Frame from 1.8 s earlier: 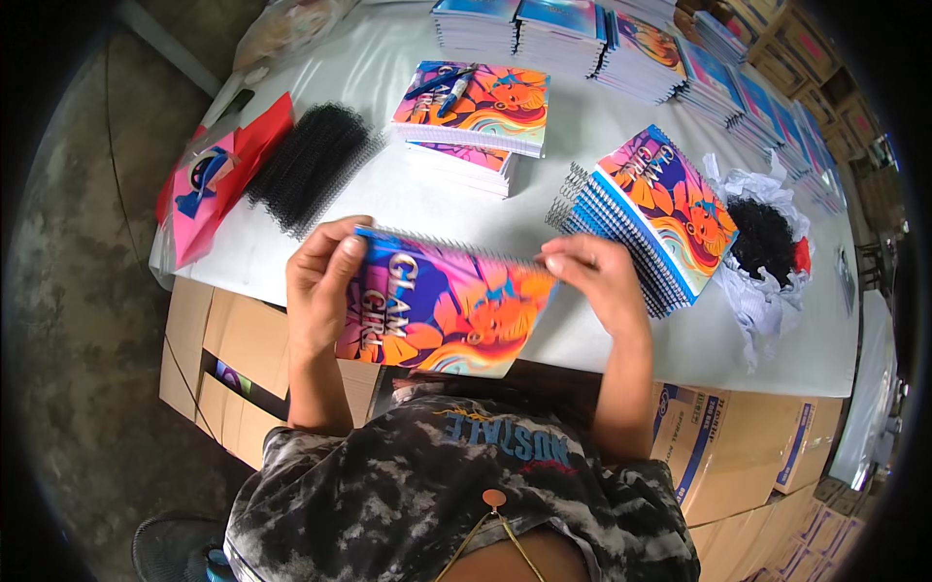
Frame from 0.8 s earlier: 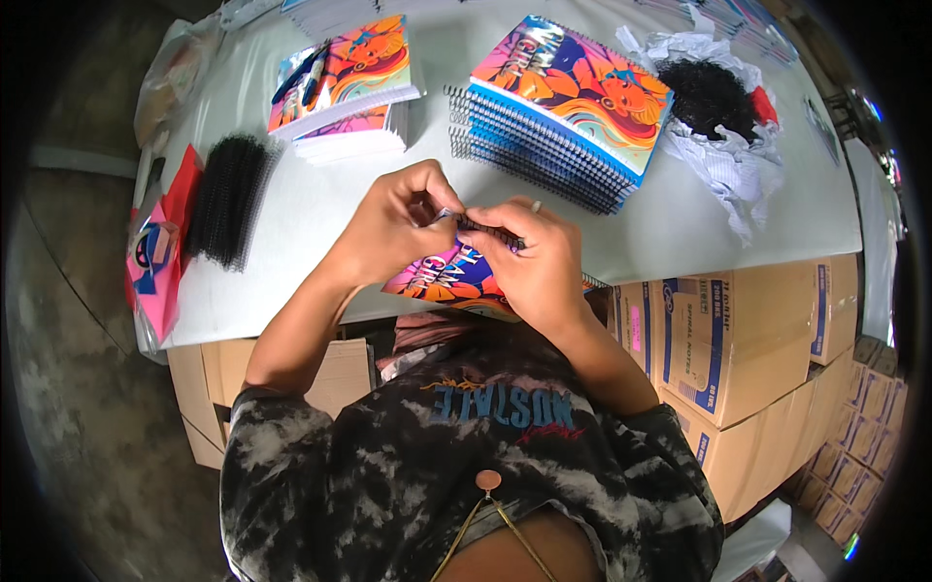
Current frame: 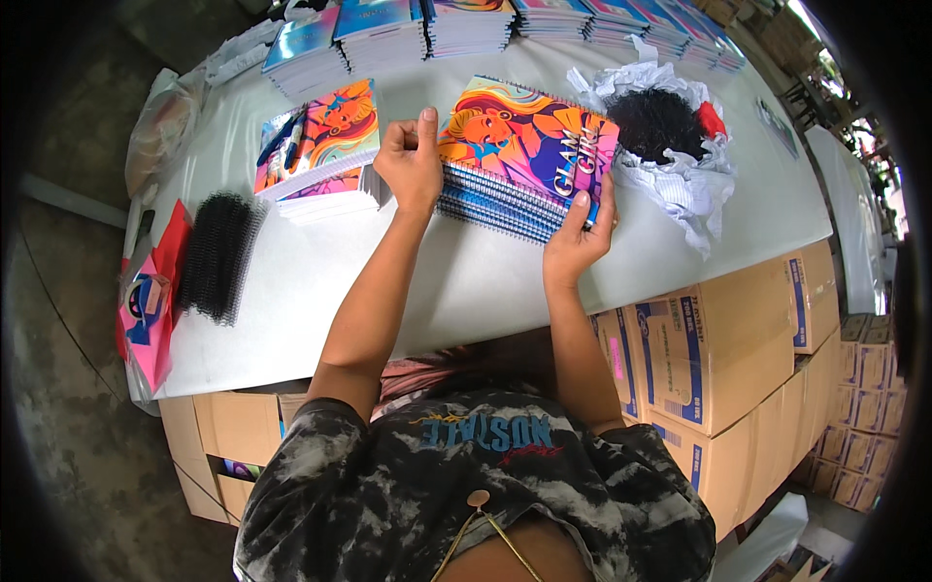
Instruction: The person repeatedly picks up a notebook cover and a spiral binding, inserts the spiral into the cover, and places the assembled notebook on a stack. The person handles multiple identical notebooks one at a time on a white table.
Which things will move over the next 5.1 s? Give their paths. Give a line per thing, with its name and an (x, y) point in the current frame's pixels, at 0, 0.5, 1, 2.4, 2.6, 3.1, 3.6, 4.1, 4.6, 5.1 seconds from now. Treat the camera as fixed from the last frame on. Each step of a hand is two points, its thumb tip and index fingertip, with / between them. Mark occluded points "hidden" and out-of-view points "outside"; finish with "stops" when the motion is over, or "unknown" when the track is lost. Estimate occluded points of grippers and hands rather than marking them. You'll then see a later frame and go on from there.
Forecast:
Glam Girl notebook: (323, 131) (323, 131) (304, 140) (426, 264) (434, 262) (441, 254) (442, 250) (440, 251) (439, 253) (436, 262)
black spiral coil: hidden hidden hidden hidden hidden hidden (196, 227) (345, 221) (343, 214) (335, 233)
left hand: (426, 114)/(427, 133) (410, 161)/(431, 179) (380, 130)/(350, 110) (229, 227)/(223, 230) (217, 218)/(209, 224) (237, 226)/(230, 240) (199, 219)/(189, 234) (336, 219)/(339, 233) (337, 219)/(338, 228) (348, 229)/(343, 208)
right hand: (577, 193)/(603, 177) (589, 213)/(581, 198) (604, 205)/(619, 182) (477, 273)/(464, 250) (482, 271)/(473, 248) (489, 259)/(480, 235) (490, 257)/(481, 231) (487, 256)/(483, 232) (487, 260)/(477, 239) (483, 271)/(470, 249)

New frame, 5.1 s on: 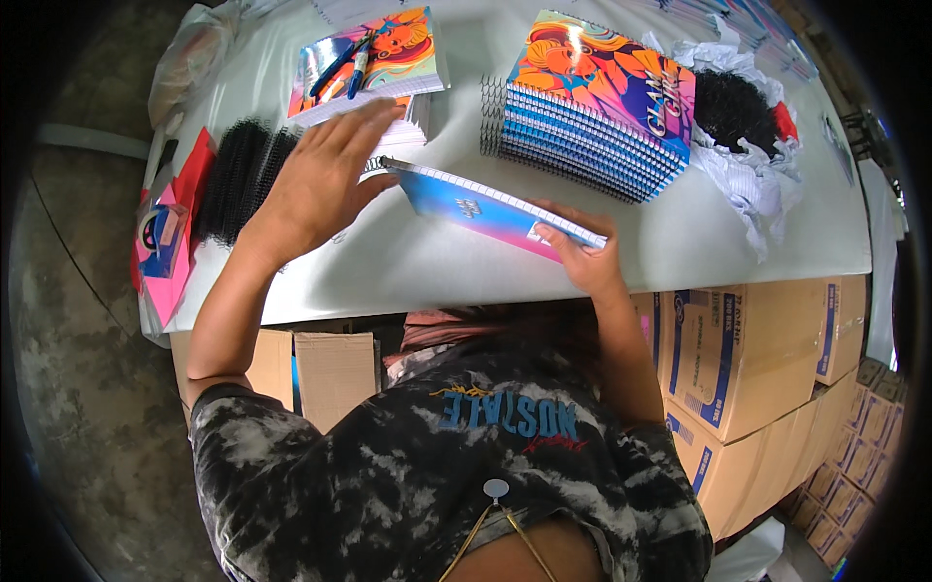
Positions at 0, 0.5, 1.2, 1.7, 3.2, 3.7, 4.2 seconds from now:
Glam Girl notebook: (491, 211) (482, 235) (470, 247) (473, 240) (456, 174) (498, 242) (567, 170)
black spiral coil: (376, 164) (354, 166) (322, 159) (372, 176) (459, 182) (532, 198) (620, 140)
left hand: (392, 161)/(389, 137) (424, 245)/(334, 143) (441, 228)/(343, 133) (441, 218)/(369, 173) (518, 331)/(483, 254) (460, 184)/(468, 168) (516, 162)/(519, 136)
right hand: (541, 230)/(531, 203) (536, 263)/(522, 240) (507, 268)/(500, 243) (516, 266)/(506, 238) (490, 243)/(495, 189) (510, 201)/(516, 186) (645, 184)/(686, 149)

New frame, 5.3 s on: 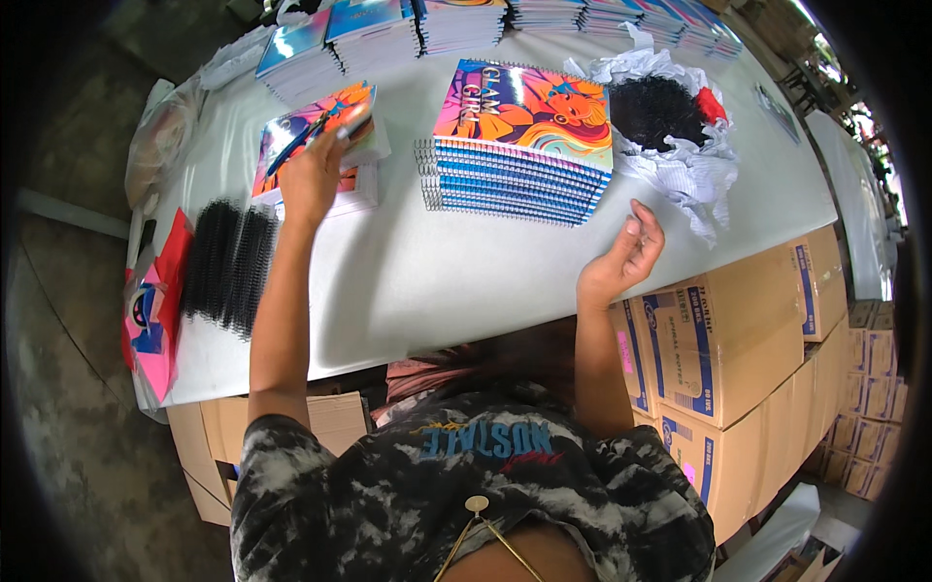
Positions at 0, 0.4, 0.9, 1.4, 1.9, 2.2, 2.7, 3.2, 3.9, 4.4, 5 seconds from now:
Glam Girl notebook: (313, 134) (343, 112) (441, 251) (437, 252) (447, 241) (448, 241) (445, 252) (441, 263) (426, 286) stops
black spiral coil: hidden hidden hidden (243, 254) (353, 205) (354, 211) (325, 228) (348, 223) (308, 241) (363, 264) (360, 253)
left hand: (341, 145)/(338, 130) (203, 179)/(223, 166) (355, 255)/(350, 235) (224, 241)/(231, 236) (339, 219)/(352, 224) (344, 219)/(351, 230) (353, 226)/(352, 197) (396, 237)/(326, 163) (420, 323)/(372, 259) (377, 278)/(299, 229) (434, 300)/(349, 236)
right hand: (633, 222)/(639, 209) (515, 178)/(498, 130) (493, 262)/(489, 242) (494, 258)/(481, 233) (500, 246)/(495, 221) (502, 245)/(494, 222) (502, 251)/(491, 228) (496, 267)/(479, 248) (460, 302)/(444, 280) (471, 300)/(447, 287) (457, 297)/(438, 276)

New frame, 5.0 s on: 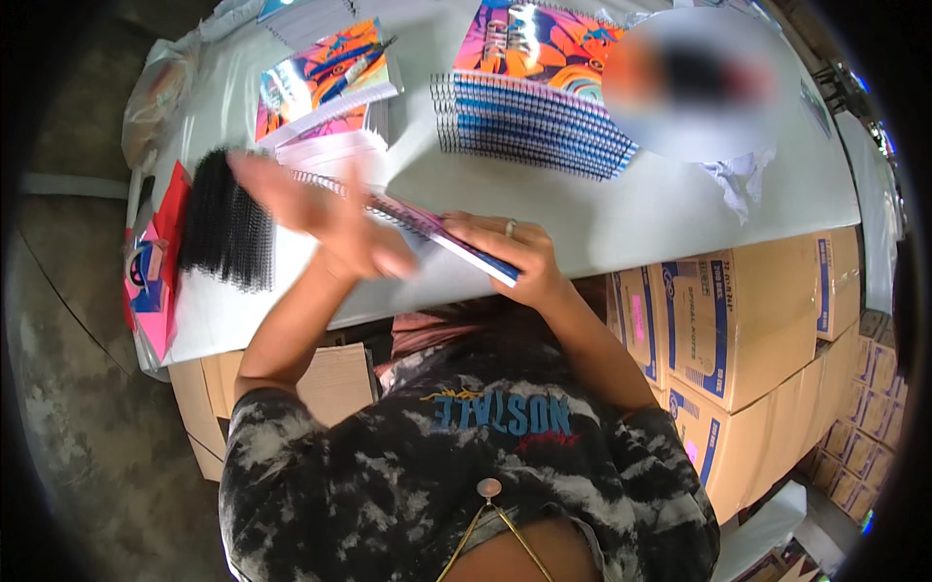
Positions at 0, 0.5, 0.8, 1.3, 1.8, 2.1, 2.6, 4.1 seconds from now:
Glam Girl notebook: (441, 242) (401, 188) (402, 192) (435, 229) (438, 145) (433, 264) (425, 258) (547, 48)
Glam Girl notebook: (323, 77) (323, 77) (323, 77) (323, 77) (323, 77) (323, 77) (323, 77) (293, 46)
black spiral coil: (364, 198) (379, 170) (372, 212) (393, 177) (432, 119) (464, 206) (485, 218) (539, 91)
left hand: (446, 250)/(352, 178) (472, 332)/(472, 229) (486, 321)/(472, 225) (467, 252)/(353, 132) (368, 275)/(360, 205) (391, 209)/(398, 188) (397, 206)/(392, 166) (241, 78)/(231, 69)
right hand: (471, 249)/(452, 224) (458, 239)/(447, 198) (448, 247)/(434, 220) (419, 233)/(407, 196) (391, 322)/(356, 177) (414, 213)/(418, 200) (435, 214)/(453, 181) (622, 156)/(659, 129)

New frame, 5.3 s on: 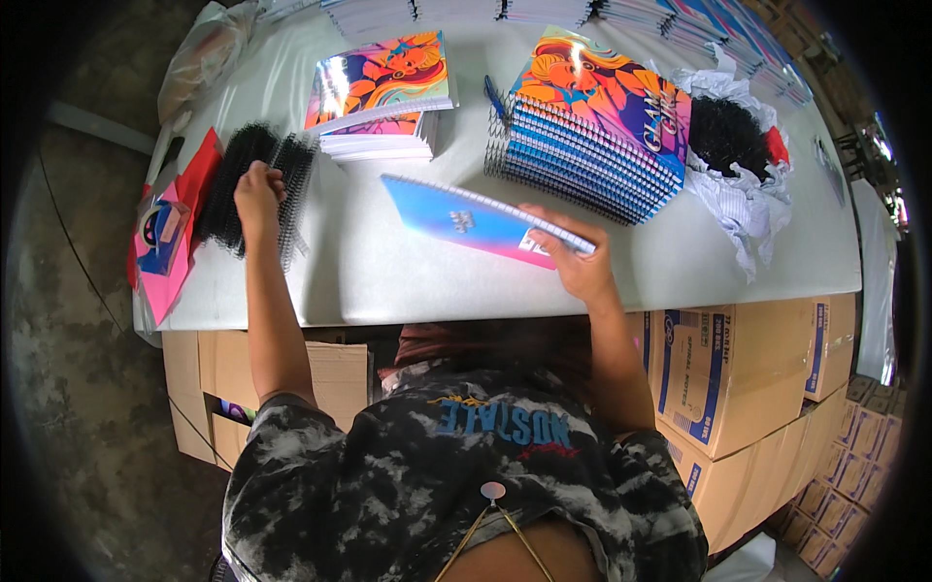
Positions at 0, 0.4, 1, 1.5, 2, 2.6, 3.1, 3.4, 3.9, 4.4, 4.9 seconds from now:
Glam Girl notebook: (481, 223) (485, 222) (482, 226) (477, 237) (459, 262) (464, 263) (472, 257) (476, 262) (473, 252) (444, 205) (453, 291)
black spiral coil: (284, 211) (383, 182) (347, 188) (369, 180) (348, 205) (349, 198) (363, 177) (362, 179) (435, 212) (449, 200) (508, 229)
left hand: (261, 164)/(278, 169) (373, 183)/(379, 201) (377, 199)/(384, 158) (419, 209)/(376, 133) (389, 281)/(329, 184) (433, 289)/(386, 210) (462, 290)/(417, 185) (466, 297)/(423, 198) (466, 285)/(430, 155) (496, 348)/(500, 272) (409, 214)/(411, 197)
right hand: (533, 236)/(524, 211) (535, 236)/(530, 209) (534, 242)/(524, 218) (527, 250)/(509, 226) (496, 276)/(488, 246) (492, 283)/(487, 253) (505, 264)/(487, 240) (482, 271)/(471, 243) (481, 263)/(470, 227) (481, 258)/(482, 210) (450, 225)/(454, 221)

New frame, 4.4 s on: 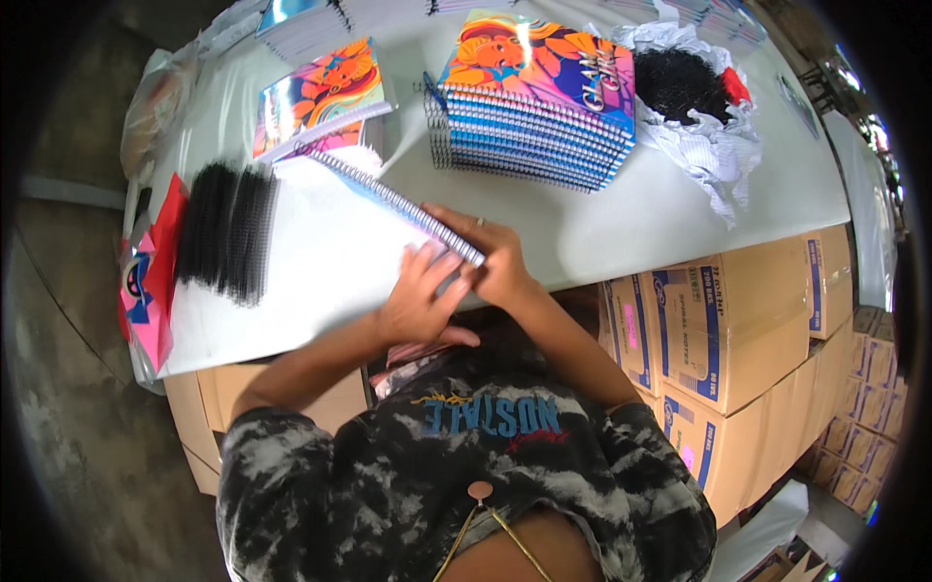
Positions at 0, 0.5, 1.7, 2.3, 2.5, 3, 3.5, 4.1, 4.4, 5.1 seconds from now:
Glam Girl notebook: (393, 207) (410, 289) (550, 67) stops
Glam Girl notebook: (319, 96) (319, 96) (319, 96) (319, 96) (319, 96) (324, 94) (391, 173) (448, 225) (447, 216) (453, 215)
black spiral coil: (396, 201) (452, 218) (558, 24) stops
left hand: (474, 339)/(459, 263) (353, 222)/(355, 205) (453, 50)/(446, 76) outside outside (325, 148)/(319, 110) (342, 258)/(337, 219) (385, 234)/(376, 209) (395, 237)/(387, 207) (234, 189)/(243, 192)
right hand: (439, 252)/(429, 204) (394, 225)/(400, 220) (627, 114)/(630, 119) (547, 230)/(578, 209) (559, 230)/(593, 208) (559, 230)/(583, 207) (514, 215)/(490, 169) (486, 234)/(480, 215) (487, 228)/(480, 208) (508, 223)/(497, 198)

